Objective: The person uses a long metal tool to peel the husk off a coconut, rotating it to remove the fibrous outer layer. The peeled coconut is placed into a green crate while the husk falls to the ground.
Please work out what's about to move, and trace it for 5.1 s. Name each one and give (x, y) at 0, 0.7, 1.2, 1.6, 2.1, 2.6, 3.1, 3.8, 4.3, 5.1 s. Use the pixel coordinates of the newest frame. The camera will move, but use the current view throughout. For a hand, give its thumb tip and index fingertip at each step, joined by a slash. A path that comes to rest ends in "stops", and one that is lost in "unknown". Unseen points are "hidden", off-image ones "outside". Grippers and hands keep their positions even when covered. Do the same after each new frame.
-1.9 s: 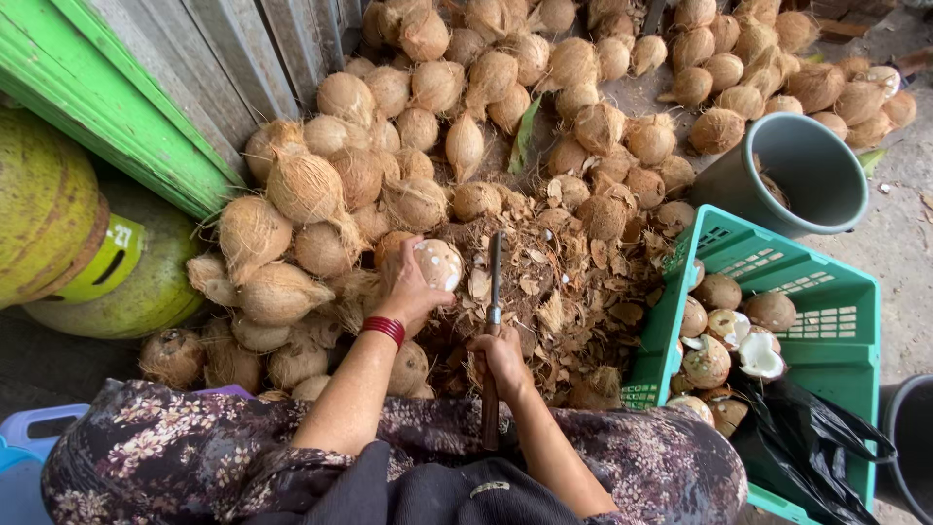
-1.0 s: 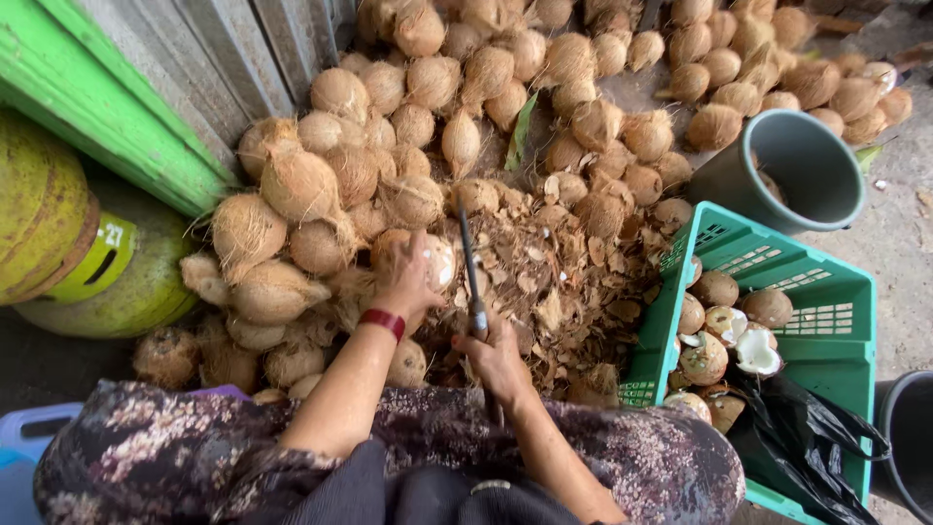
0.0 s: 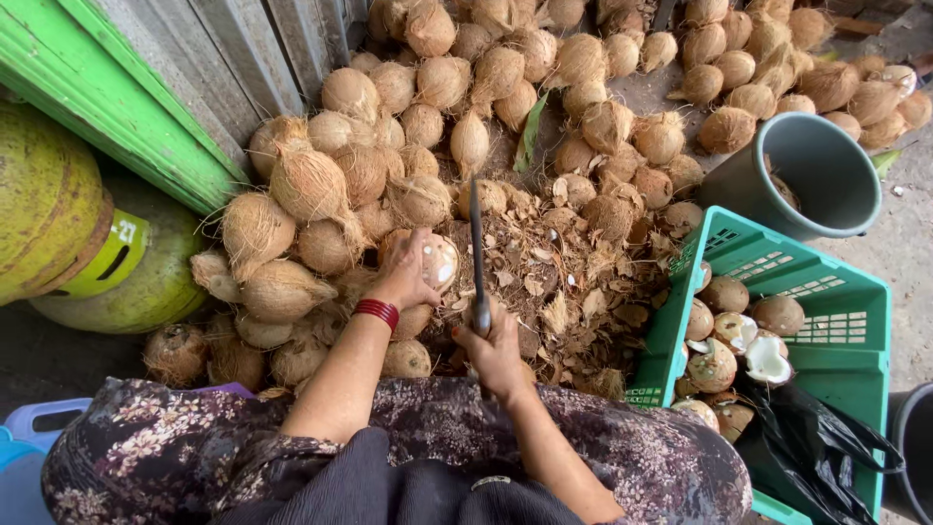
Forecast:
long metal machete: (480, 299) (486, 318) (478, 301) (473, 325) (475, 325) (476, 313) (487, 311) (481, 308) (468, 320) (470, 309)
left hand: (441, 308)/(427, 234) (429, 307)/(428, 234) (431, 303)/(428, 229) (423, 286)/(441, 239) (441, 307)/(431, 236) (442, 303)/(442, 232) (448, 301)/(443, 236) (458, 278)/(424, 225) (444, 305)/(428, 241) (447, 305)/(436, 238)

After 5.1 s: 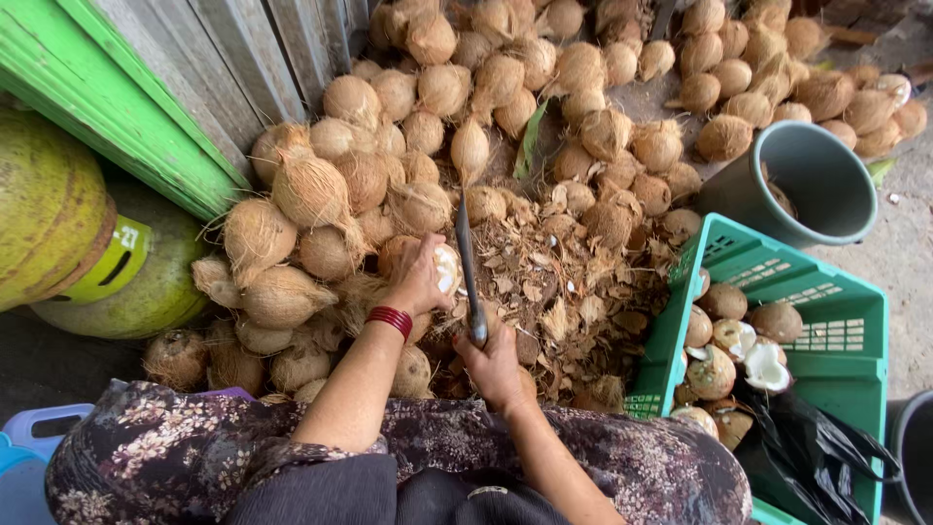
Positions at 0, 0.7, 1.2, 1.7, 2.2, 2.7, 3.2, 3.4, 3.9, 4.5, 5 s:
long metal machete: (475, 309) (490, 319) (491, 305) (508, 305) (497, 299) (484, 325) (486, 319) (503, 306) (481, 329) (478, 334) (481, 337)
right hand: (464, 342)/(468, 335) (472, 341)/(478, 339) (473, 336)/(484, 337) (483, 329)/(493, 330) (475, 331)/(483, 331) (464, 340)/(473, 337) (463, 339)/(467, 333) (471, 333)/(481, 335) (462, 353)/(471, 346) stops

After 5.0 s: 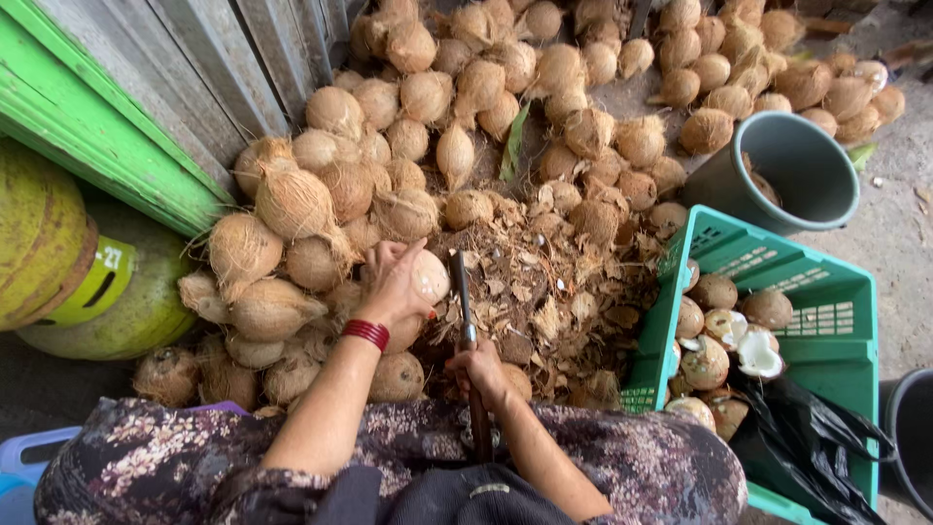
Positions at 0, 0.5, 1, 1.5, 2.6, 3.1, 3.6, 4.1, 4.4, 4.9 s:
long metal machete: (469, 337) (466, 329) (464, 326) (462, 323) (461, 332) (459, 332) (473, 326) (460, 322) (456, 321) (456, 329)
left hand: (427, 313)/(425, 240) (403, 284)/(429, 240) (423, 301)/(435, 245) (419, 296)/(437, 249) (434, 271)/(409, 225) (441, 307)/(417, 226) (427, 296)/(423, 230) (442, 296)/(418, 222) (428, 286)/(422, 220) (430, 300)/(426, 230)
right hand: (450, 358)/(459, 352) (447, 351)/(454, 350) (446, 345)/(452, 341) (443, 343)/(448, 342) (441, 355)/(451, 350) (456, 344)/(454, 340) (450, 348)/(460, 337) (439, 343)/(444, 338) (437, 348)/(442, 339) (441, 351)/(446, 345)

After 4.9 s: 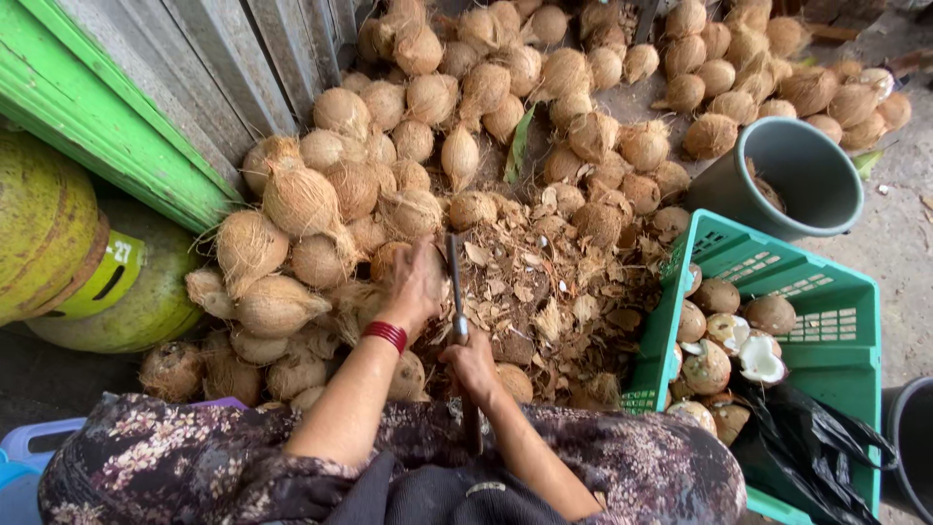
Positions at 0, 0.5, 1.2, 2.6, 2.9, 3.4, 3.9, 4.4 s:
long metal machete: (461, 328) (465, 339) (466, 313) (465, 315) (469, 325) (468, 325) (472, 308) (475, 307)
left hand: (435, 299)/(431, 230) (440, 303)/(428, 228) (436, 296)/(431, 228) (429, 290)/(430, 236) (432, 279)/(432, 229) (438, 287)/(437, 236) (427, 291)/(442, 247) (436, 293)/(444, 249)
right hand: (445, 350)/(450, 343) (450, 357)/(456, 352) (448, 335)/(449, 332) (457, 334)/(462, 329) (451, 345)/(458, 339) (457, 341)/(461, 322) (454, 334)/(456, 331) (451, 334)/(458, 330)

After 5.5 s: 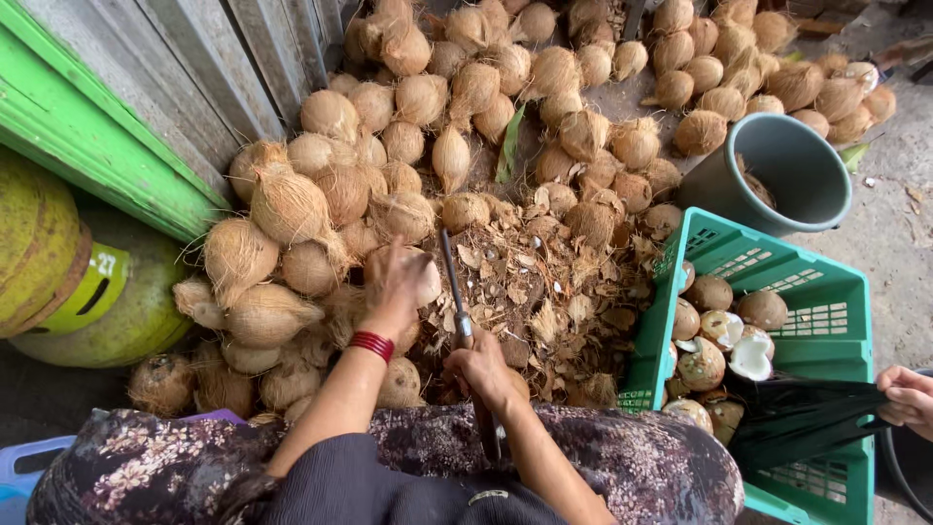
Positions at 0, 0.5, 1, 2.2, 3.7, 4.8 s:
left hand: (401, 281)/(432, 244) (407, 295)/(424, 241) (433, 291)/(402, 231) (440, 306)/(408, 224) (434, 301)/(419, 229) (439, 300)/(409, 236)

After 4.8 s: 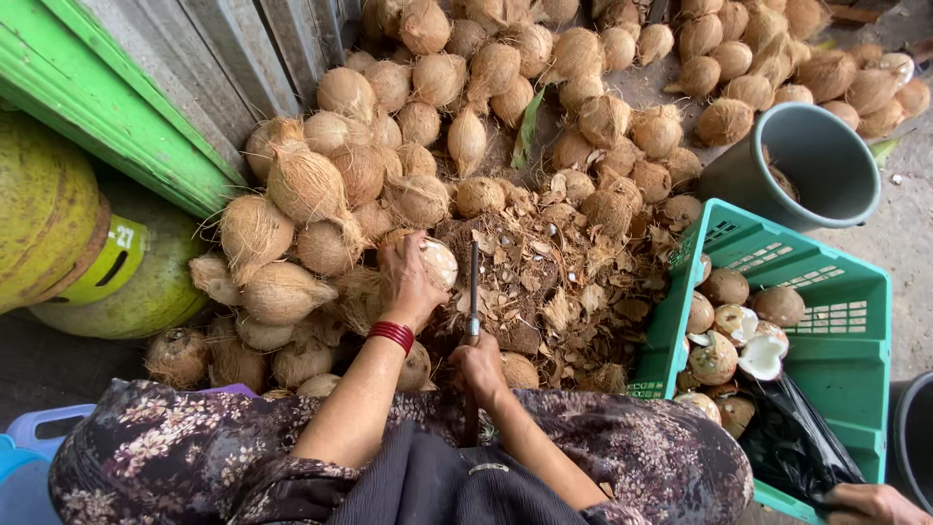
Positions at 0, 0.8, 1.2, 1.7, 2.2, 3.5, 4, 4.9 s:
long metal machete: (472, 328) (468, 325) (481, 305) (478, 298) (480, 309) (469, 326) (481, 328) (505, 321)
partly peeled coconut: (427, 267) (427, 272) (418, 264) (433, 267) (427, 270) (423, 274) (414, 266) (729, 385)
left hand: (448, 296)/(419, 232) (428, 293)/(433, 240) (427, 288)/(429, 235) (422, 289)/(445, 239) (419, 284)/(442, 235) (439, 298)/(430, 249) (427, 277)/(409, 237) (396, 179)/(392, 152)
right hand: (454, 354)/(459, 342) (451, 350)/(457, 346) (464, 335)/(471, 334) (465, 334)/(470, 334) (465, 334)/(473, 329) (462, 350)/(462, 339) (465, 353)/(474, 349) (485, 344)/(493, 342)

